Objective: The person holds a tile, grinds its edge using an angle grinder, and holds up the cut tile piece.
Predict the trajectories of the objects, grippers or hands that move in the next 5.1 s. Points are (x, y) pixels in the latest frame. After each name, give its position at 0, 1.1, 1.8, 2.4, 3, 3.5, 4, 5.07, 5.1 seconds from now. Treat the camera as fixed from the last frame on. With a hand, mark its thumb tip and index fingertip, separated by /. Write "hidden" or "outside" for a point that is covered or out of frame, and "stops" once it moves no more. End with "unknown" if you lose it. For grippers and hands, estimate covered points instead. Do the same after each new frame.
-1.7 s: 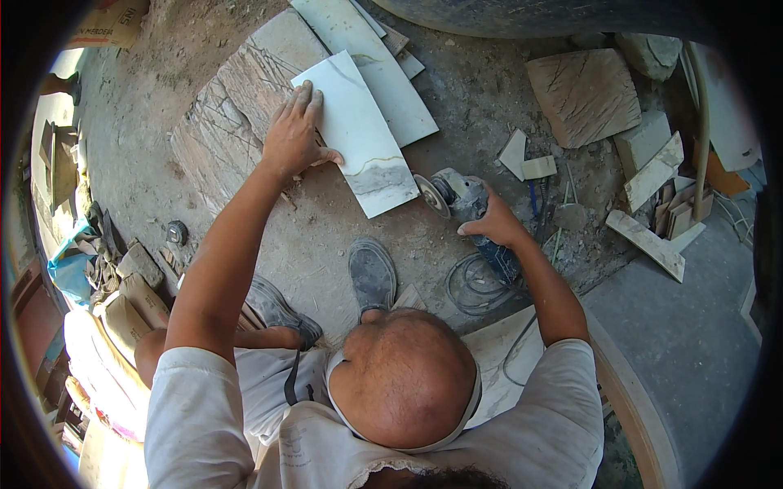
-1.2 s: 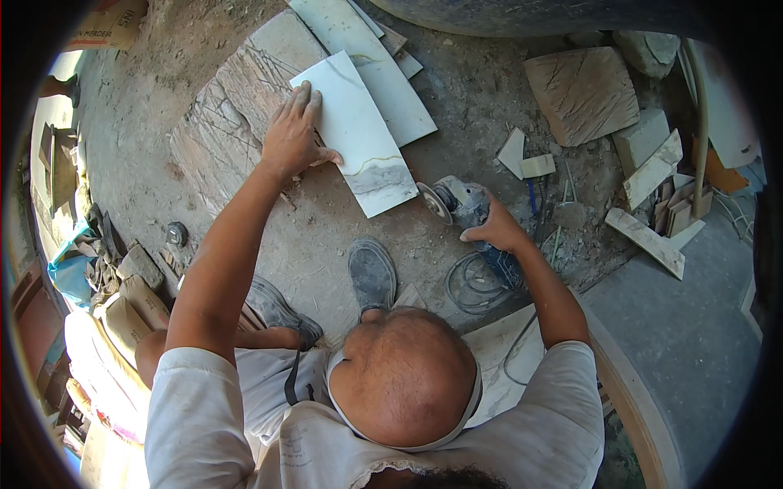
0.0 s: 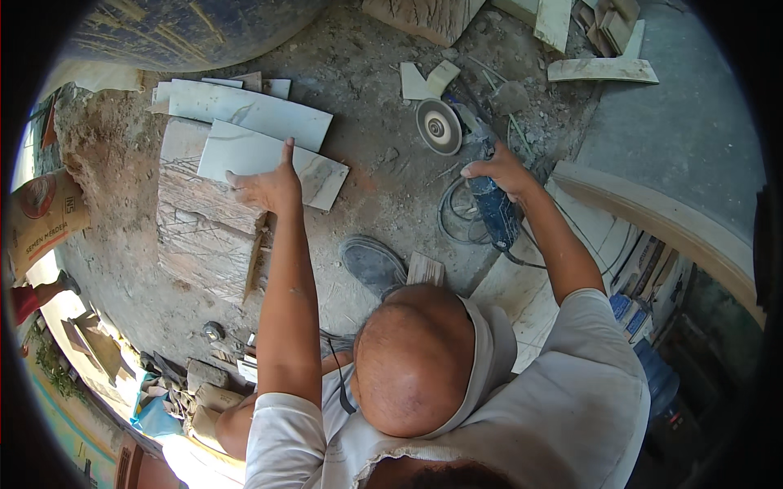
white marble-patterned rectangular tile: (274, 164) (225, 210) (242, 174) (242, 176) (242, 175) (242, 175) (236, 189) (245, 173) (244, 172)
blue angle grinder: (481, 171) (449, 171) (415, 182) (392, 183) (386, 187) (412, 179) (440, 183) (427, 189) (428, 189)
left hand: (289, 145)/(224, 178) (205, 197)/(194, 186) (245, 144)/(201, 170) (271, 205)/(227, 167) unknown
right hand: (462, 171)/(469, 134) (440, 170)/(435, 142) (404, 192)/(403, 157) (381, 198)/(379, 144) (377, 202)/(370, 148) (399, 194)/(398, 148) (434, 189)/(432, 153) (425, 190)/(421, 165) (425, 190)/(422, 165)

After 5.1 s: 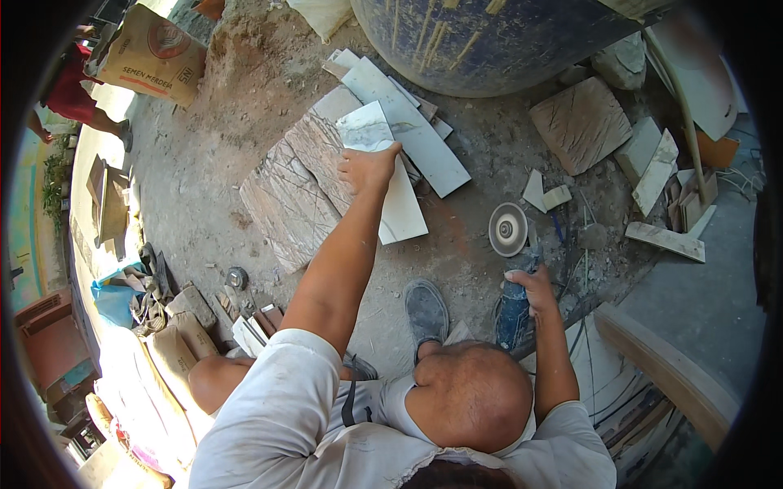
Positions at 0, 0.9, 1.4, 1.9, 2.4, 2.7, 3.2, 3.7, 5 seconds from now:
white marble-patterned rectangular tile: (382, 172) (378, 161) (378, 161) (378, 161) (378, 161) (378, 161) (378, 161) (378, 161) (334, 187)
blue angle grinder: (515, 275) (522, 266) (512, 255) (512, 221) (506, 201) (515, 199) (509, 197) stops
wide pinkish rough stone slab: (290, 204) (290, 204) (290, 204) (290, 204) (290, 204) (290, 204) (290, 208) (286, 212) (257, 234)
narrower pinkish rough stone slab: (341, 149) (341, 149) (341, 149) (341, 149) (341, 149) (341, 149) (341, 149) (341, 149) (314, 180)
left hand: (396, 147)/(343, 156) (324, 169)/(309, 177) (458, 240)/(442, 237) (508, 269)/(486, 244) (388, 187)/(380, 177) (281, 158)/(269, 152) (279, 176)/(268, 160) (277, 187)/(268, 174) (290, 151)/(288, 138)
right hand: (511, 275)/(515, 256) (517, 266)/(521, 245) (529, 237)/(510, 240) (503, 217)/(497, 220) (495, 198)/(516, 194) (502, 197)/(532, 193) (393, 246)/(411, 254) (322, 255)/(330, 265) (344, 198)/(378, 180)

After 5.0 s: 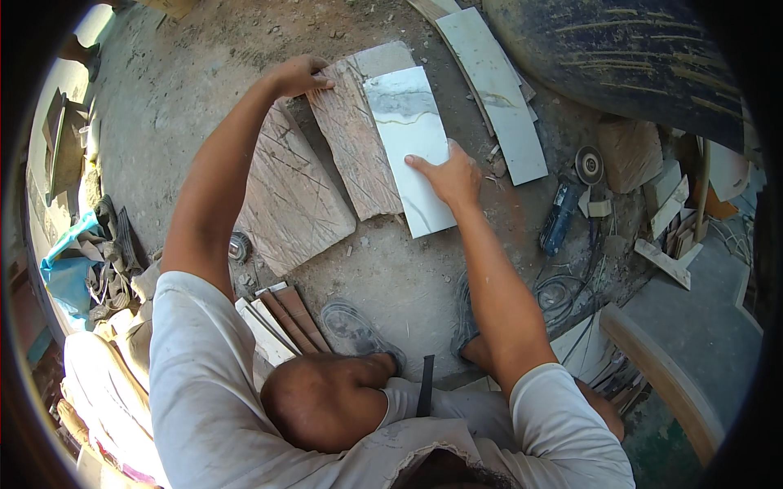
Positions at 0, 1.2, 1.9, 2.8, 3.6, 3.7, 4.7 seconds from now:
white marble-patterned rectangular tile: (412, 149) (405, 142) (419, 134) (439, 150) (441, 147) (441, 147) (423, 144)
blue angle grinder: (570, 199) (570, 199) (570, 199) (549, 197) (567, 250) (565, 252) (539, 238)
narrower pinkish rough stone slab: (369, 132) (361, 151) stops
left hand: (332, 87)/(328, 69) (376, 113)/(353, 61) (397, 167)/(358, 114) (417, 220)/(407, 159) (562, 316)/(565, 269) (561, 319)/(562, 273) (408, 178)/(394, 105)
right hand: (411, 163)/(446, 149) (411, 222)/(434, 159) (405, 217)/(425, 154) (541, 195)/(558, 196) (604, 253)/(571, 227) (598, 258)/(570, 234) (530, 246)/(545, 197)

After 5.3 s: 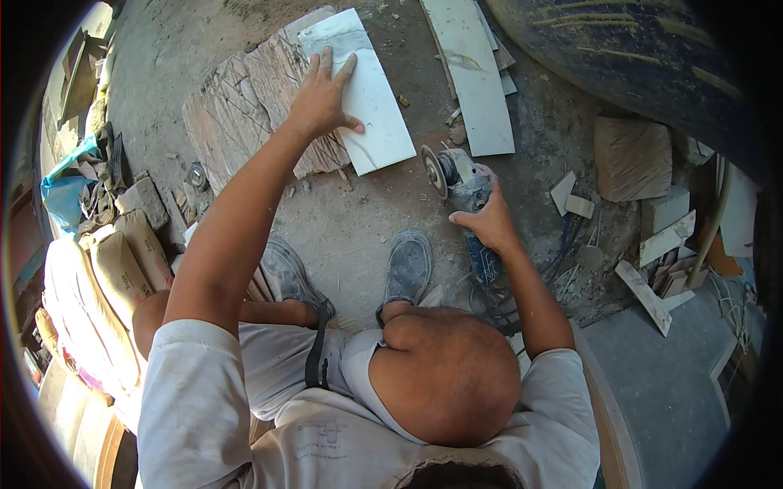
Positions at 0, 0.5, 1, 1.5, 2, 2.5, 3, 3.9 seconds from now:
blue angle grinder: (472, 208) (470, 208) (470, 208) (469, 209) (470, 210) (468, 141) (427, 62) (424, 52)
right hand: (455, 218)/(480, 166) (451, 218)/(476, 166) (451, 218)/(476, 166) (452, 219)/(476, 166) (453, 218)/(477, 166) (447, 144)/(480, 101) (403, 63)/(441, 28) (396, 54)/(430, 19)

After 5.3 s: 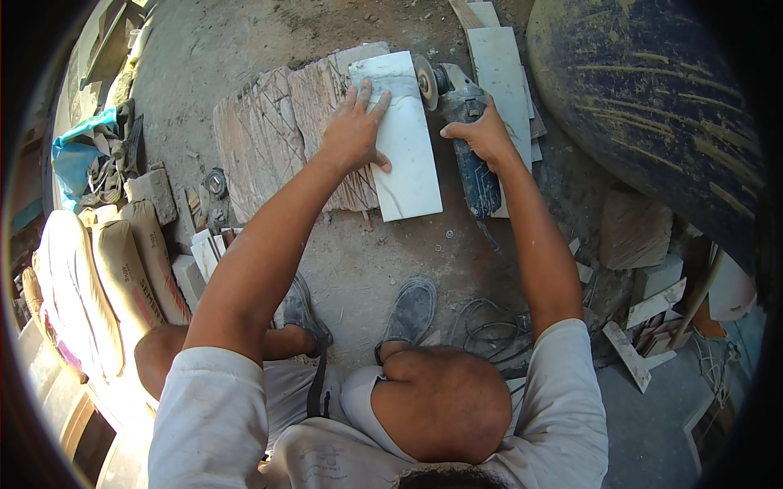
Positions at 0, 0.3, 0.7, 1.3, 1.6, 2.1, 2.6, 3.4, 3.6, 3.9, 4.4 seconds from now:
blue angle grinder: (466, 132) (466, 141) (468, 152) (470, 170) (471, 178) (473, 191) (472, 203) (473, 224) (474, 227) (473, 233) (475, 241)
right hand: (445, 134)/(480, 97) (446, 142)/(482, 106) (448, 154)/(488, 115) (452, 172)/(492, 130) (452, 179)/(491, 137) (454, 194)/(490, 149) (456, 207)/(492, 162) (459, 230)/(489, 184) (459, 234)/(490, 187) (461, 239)/(489, 191) (462, 246)/(489, 198)

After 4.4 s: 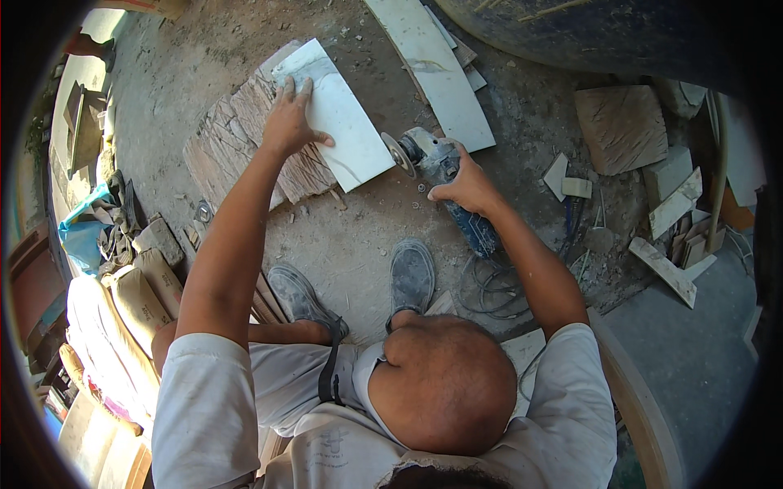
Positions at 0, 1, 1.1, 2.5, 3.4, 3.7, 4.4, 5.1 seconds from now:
blue angle grinder: (448, 187) (453, 198) (453, 198) (454, 201) (453, 200) (453, 200) (463, 194) (499, 218)
right hand: (434, 195)/(450, 141) (440, 209)/(455, 152) stops

